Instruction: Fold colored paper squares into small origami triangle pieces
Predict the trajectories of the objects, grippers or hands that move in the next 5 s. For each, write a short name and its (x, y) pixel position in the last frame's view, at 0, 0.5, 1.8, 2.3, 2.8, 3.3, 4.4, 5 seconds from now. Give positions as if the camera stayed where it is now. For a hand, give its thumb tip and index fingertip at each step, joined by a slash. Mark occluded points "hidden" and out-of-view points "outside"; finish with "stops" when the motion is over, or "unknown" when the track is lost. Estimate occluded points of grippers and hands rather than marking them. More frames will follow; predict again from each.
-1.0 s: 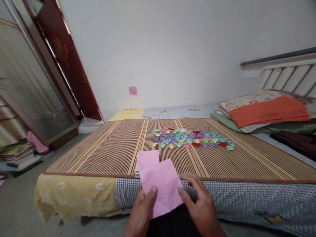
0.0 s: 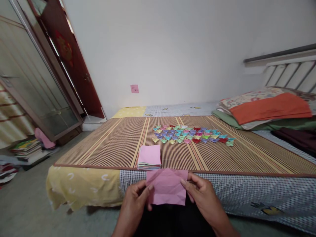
pink paper square: (167, 186) (164, 176) (160, 178) (159, 179) (167, 201) (157, 180) (161, 192) (162, 188)
left hand: (156, 183)/(156, 195) (154, 180)/(146, 170) (160, 182)/(163, 179) (163, 184)/(164, 187) (163, 187)/(165, 184) (157, 180)/(159, 174) (160, 186)/(163, 185) (158, 181)/(156, 168)
right hand: (179, 179)/(182, 187) (177, 180)/(179, 184) (172, 183)/(172, 192) (168, 183)/(169, 188) (174, 184)/(170, 182) (169, 190)/(165, 192) (161, 173)/(160, 178) (165, 178)/(159, 181)

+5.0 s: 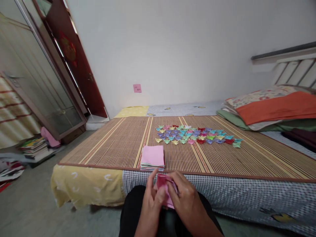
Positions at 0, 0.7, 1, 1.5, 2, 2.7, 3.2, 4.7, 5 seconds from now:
pink paper square: (166, 191) (165, 190) (164, 191) (166, 188) (164, 191) (159, 189) (161, 191) (165, 195) (166, 196)
left hand: (162, 184)/(159, 170) (161, 190)/(164, 187) (157, 185)/(156, 174) (163, 188)/(162, 179) (157, 183)/(156, 173) (151, 176)/(161, 177) (161, 190)/(162, 181) (164, 184)/(160, 193) (164, 185)/(162, 193)
right hand: (169, 181)/(163, 184) (173, 177)/(168, 179) (170, 178)/(171, 183) (170, 180)/(172, 186) (168, 179)/(172, 188) (166, 192)/(165, 182) (167, 183)/(168, 192) (168, 183)/(173, 194) (167, 181)/(170, 190)

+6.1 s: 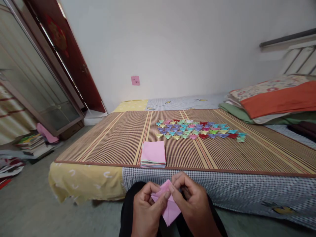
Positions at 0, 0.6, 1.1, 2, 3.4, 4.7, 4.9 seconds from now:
pink paper square: (168, 202) (163, 197) (161, 198) (168, 194) (168, 200) (169, 192) (167, 184)
left hand: (169, 190)/(161, 200) (164, 186)/(156, 186) (162, 186)/(154, 180) (165, 186)/(163, 178) (173, 195)/(162, 203) (172, 202)/(168, 187) (172, 193)/(171, 189)
right hand: (170, 185)/(176, 196) (165, 194)/(171, 199) (166, 192)/(171, 206) (171, 180)/(172, 190) (175, 191)/(175, 191) (177, 194)/(174, 195) (172, 189)/(173, 196)

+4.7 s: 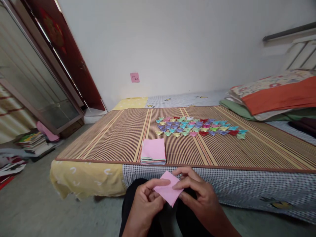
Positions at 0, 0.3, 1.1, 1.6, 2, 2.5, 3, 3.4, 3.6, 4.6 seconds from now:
pink paper square: (169, 188) (167, 181) (166, 182) (166, 182) (166, 183) (161, 182) (163, 183) (164, 181) (164, 183) (166, 189)
left hand: (172, 198)/(168, 184) (172, 190)/(171, 185) (170, 185)/(163, 190) (166, 183)/(161, 189) (168, 184)/(160, 190) (162, 181)/(154, 188) (164, 183)/(155, 178) (168, 185)/(161, 178) (170, 188)/(164, 188) (172, 189)/(163, 171)
right hand: (177, 191)/(174, 192) (172, 185)/(173, 193) (170, 185)/(176, 196) (169, 183)/(175, 195) (169, 183)/(174, 196) (169, 184)/(175, 190) (163, 186)/(171, 198) (169, 183)/(175, 194) (169, 185)/(177, 196) (168, 182)/(168, 192)

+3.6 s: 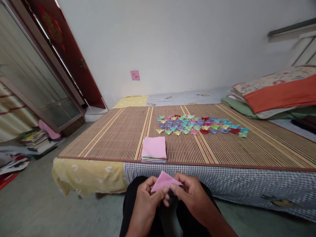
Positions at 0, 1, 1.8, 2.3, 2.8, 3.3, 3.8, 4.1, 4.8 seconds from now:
pink paper square: (164, 181) (167, 187) (169, 182) (168, 183) (164, 185) (169, 190) stops
left hand: (170, 186)/(165, 186) (173, 187)/(163, 169) (169, 186)/(169, 183) (165, 185)/(169, 181) (163, 186)/(165, 174) (163, 190)/(167, 174) (165, 190)/(171, 181) (163, 189)/(171, 178) (170, 191)/(166, 192)
right hand: (169, 182)/(177, 193) (169, 179)/(169, 190) (170, 175)/(169, 183) (170, 176)/(168, 187) (166, 181)/(171, 183) (174, 186)/(165, 181) (177, 186)/(171, 185) (173, 183)/(169, 183) (167, 179)/(168, 189)

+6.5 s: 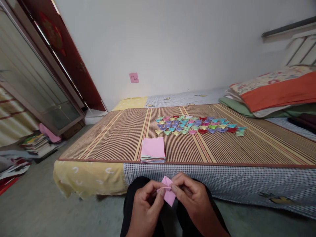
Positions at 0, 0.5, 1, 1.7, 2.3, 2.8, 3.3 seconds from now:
left hand: (166, 187)/(168, 196) (171, 190)/(168, 187) (169, 192)/(168, 188) (166, 186)/(164, 190) (166, 182)/(162, 191) (167, 183)/(163, 188) (166, 191)/(170, 188)
right hand: (172, 185)/(175, 195) (169, 191)/(165, 185) (169, 189)/(167, 196) (172, 183)/(174, 192) stops

